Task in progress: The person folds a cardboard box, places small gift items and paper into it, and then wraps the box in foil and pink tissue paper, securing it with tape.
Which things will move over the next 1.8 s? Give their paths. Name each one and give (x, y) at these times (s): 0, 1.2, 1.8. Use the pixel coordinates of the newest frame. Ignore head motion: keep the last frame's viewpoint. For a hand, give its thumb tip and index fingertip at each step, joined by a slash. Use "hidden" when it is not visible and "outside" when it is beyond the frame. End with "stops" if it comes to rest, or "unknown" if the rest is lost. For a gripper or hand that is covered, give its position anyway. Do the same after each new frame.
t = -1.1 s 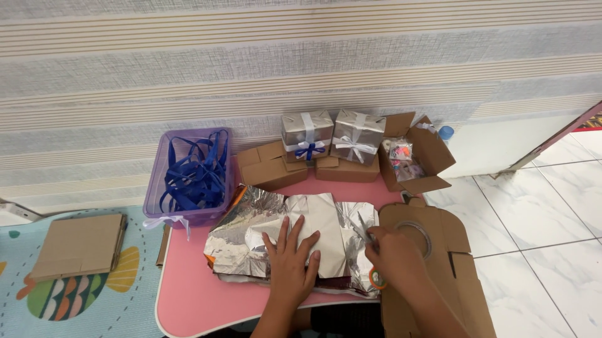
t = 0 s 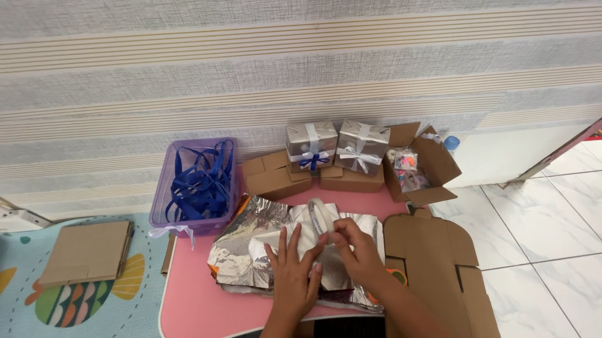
roll of clear tape: (321, 218) (326, 226) (341, 228)
left hand: (319, 263)/(324, 244) (305, 219)/(321, 198) (333, 243)/(331, 215)
right hand: (335, 233)/(333, 236) (342, 242)/(332, 247) (360, 227)/(352, 206)

